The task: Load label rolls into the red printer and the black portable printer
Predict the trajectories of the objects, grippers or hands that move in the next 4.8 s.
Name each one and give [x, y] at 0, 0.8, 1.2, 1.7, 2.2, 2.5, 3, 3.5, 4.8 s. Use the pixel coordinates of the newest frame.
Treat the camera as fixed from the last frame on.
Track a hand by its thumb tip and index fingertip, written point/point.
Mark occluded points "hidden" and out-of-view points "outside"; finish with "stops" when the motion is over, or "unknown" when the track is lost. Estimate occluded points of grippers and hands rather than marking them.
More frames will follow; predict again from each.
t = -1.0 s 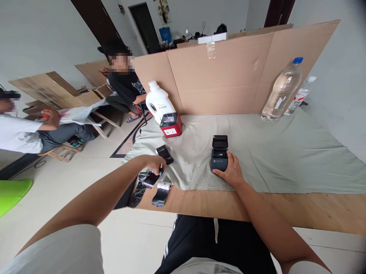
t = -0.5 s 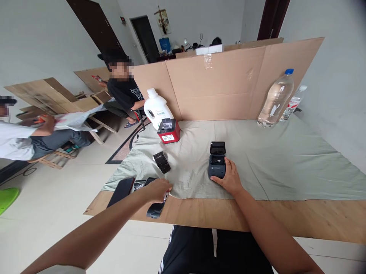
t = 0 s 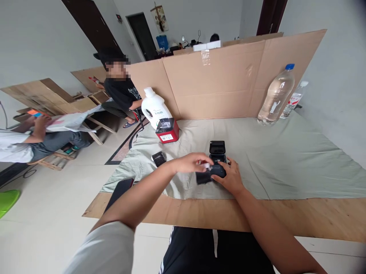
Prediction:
black portable printer: [218, 163] [217, 162] [217, 164] [218, 167] [218, 166] [217, 167] [221, 160] [263, 127] [267, 130]
white label roll with short black strip: [205, 170] [220, 161] [217, 162] hidden hidden hidden hidden hidden hidden
left hand: [205, 172]/[212, 168] [220, 160]/[220, 161] [210, 146]/[214, 141] [212, 167]/[216, 159] [212, 166]/[216, 161] [204, 163]/[210, 159] [204, 164]/[206, 163] [210, 171]/[214, 171] [160, 134]/[163, 131]
right hand: [212, 175]/[218, 162] [219, 170]/[222, 174] [219, 170]/[222, 172] [218, 170]/[223, 159] [216, 169]/[222, 162] [211, 172]/[222, 160] [220, 166]/[224, 150] [258, 131]/[269, 124] [174, 140]/[179, 130]

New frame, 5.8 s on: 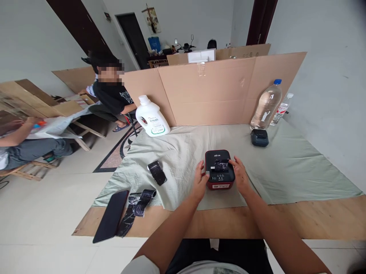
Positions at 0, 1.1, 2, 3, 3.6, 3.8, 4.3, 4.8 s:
label roll with black strip: [157, 172] [157, 172] [157, 172] [157, 172] [168, 166] [186, 175] [220, 183] [221, 168]
label roll with black marbled strip: hidden [218, 167] [220, 163] [151, 165] [143, 177] [140, 182] stops
left hand: [207, 174]/[204, 162] [208, 174]/[207, 157] [221, 166]/[222, 160] [156, 163]/[151, 158] [173, 157]/[172, 162] [197, 159]/[200, 170] [223, 175]/[227, 176] [218, 167]/[221, 160]
right hand: [235, 169]/[228, 163] [231, 175]/[226, 164] unknown

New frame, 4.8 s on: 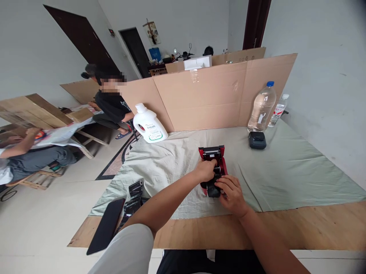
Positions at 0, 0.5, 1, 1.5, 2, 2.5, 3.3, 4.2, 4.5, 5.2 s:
black portable printer: [257, 140] [257, 140] [257, 140] [257, 140] [257, 140] [257, 140] [257, 140] [257, 140] [255, 137] [209, 184]
red printer with black lid: [214, 175] [214, 174] [213, 176] [212, 174] [211, 174] [198, 170] [160, 146] stops
left hand: [213, 172]/[216, 165] [216, 171]/[215, 170] [204, 152]/[206, 144] [202, 180]/[208, 173] [205, 182]/[208, 175] [189, 174]/[190, 166] unknown
right hand: [221, 190]/[214, 185] [219, 187]/[215, 185] [222, 193]/[218, 188] [220, 190]/[222, 176] [219, 182]/[222, 172] [201, 190]/[209, 170] [166, 158]/[171, 148] [228, 167]/[230, 161] [246, 143]/[254, 135] [206, 194]/[211, 180]

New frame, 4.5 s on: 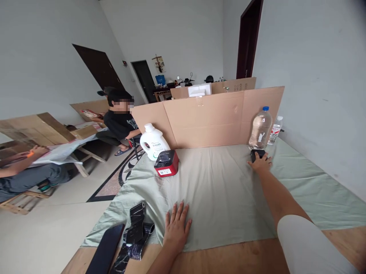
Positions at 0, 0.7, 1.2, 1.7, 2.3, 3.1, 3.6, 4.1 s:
black portable printer: [257, 155] [217, 205] [217, 207] [219, 208] [220, 207] [219, 207] [219, 206] [222, 204]
white label roll with short black strip: hidden hidden hidden hidden hidden hidden [218, 202] [223, 197]
left hand: [186, 220]/[187, 205] [189, 221]/[187, 207] [206, 203]/[204, 190] [209, 205]/[211, 193] [210, 206]/[211, 190] [210, 205]/[212, 189] [209, 205]/[211, 193] [221, 200]/[220, 199]
right hand: [249, 161]/[256, 153] [214, 218]/[218, 202] [215, 214]/[217, 206] [221, 210]/[223, 194] [220, 204]/[225, 190] [217, 210]/[218, 208] [216, 210]/[221, 193] [233, 199]/[229, 192]

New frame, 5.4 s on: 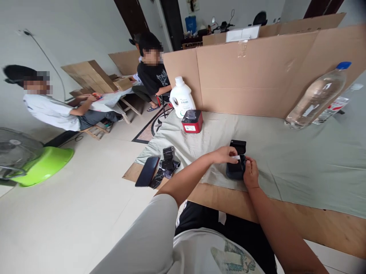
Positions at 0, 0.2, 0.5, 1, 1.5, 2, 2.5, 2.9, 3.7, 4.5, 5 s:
black portable printer: [236, 164] [235, 163] [235, 163] [235, 163] [236, 163] [237, 163] [238, 164] [238, 164] [233, 161] [292, 131] [293, 135]
label roll with crumpled black strip: [174, 166] [174, 166] [173, 167] [200, 174] [241, 159] [241, 158] [237, 162] hidden hidden hidden hidden
white label roll with short black strip: [235, 161] [201, 173] [189, 171] stops
left hand: [235, 163]/[235, 159] [204, 173]/[206, 169] [177, 165]/[183, 163] [202, 173]/[208, 168] [238, 160]/[239, 154] [240, 159]/[238, 162] [231, 150]/[233, 143] [232, 163]/[236, 157] [220, 159]/[223, 155] [236, 174]/[242, 170] [201, 142]/[203, 138]
right hand: [248, 161]/[245, 157] [247, 161]/[244, 158] [247, 161]/[244, 158] [240, 161]/[243, 157] [239, 165]/[244, 157] [242, 167]/[240, 162] [251, 161]/[248, 157] [245, 162]/[241, 160] [227, 170]/[235, 154] [275, 136]/[285, 129] [213, 135]/[215, 130]

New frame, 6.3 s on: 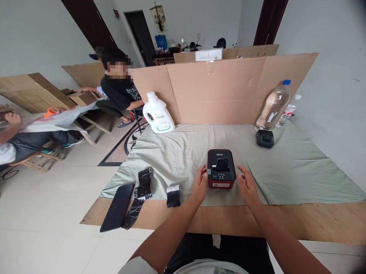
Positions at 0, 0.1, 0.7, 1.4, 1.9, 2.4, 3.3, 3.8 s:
label roll with black strip: hidden hidden hidden [221, 162] [222, 162] [165, 181] [157, 189] hidden
label roll with black marbled strip: [145, 177] [145, 177] [145, 177] [145, 177] [145, 177] [145, 177] [147, 170] [220, 166]
left hand: [206, 172]/[205, 163] [206, 168]/[205, 158] [209, 171]/[212, 155] [215, 160]/[221, 157] [221, 167]/[223, 161] [166, 175]/[171, 171] [151, 170]/[152, 165] [226, 169]/[228, 164]
right hand: [237, 175]/[235, 166] [238, 168]/[233, 161] [227, 174]/[224, 175] [235, 179]/[231, 168] [235, 179]/[232, 166] [233, 177]/[231, 166] [232, 176]/[231, 166] [226, 178]/[233, 165]

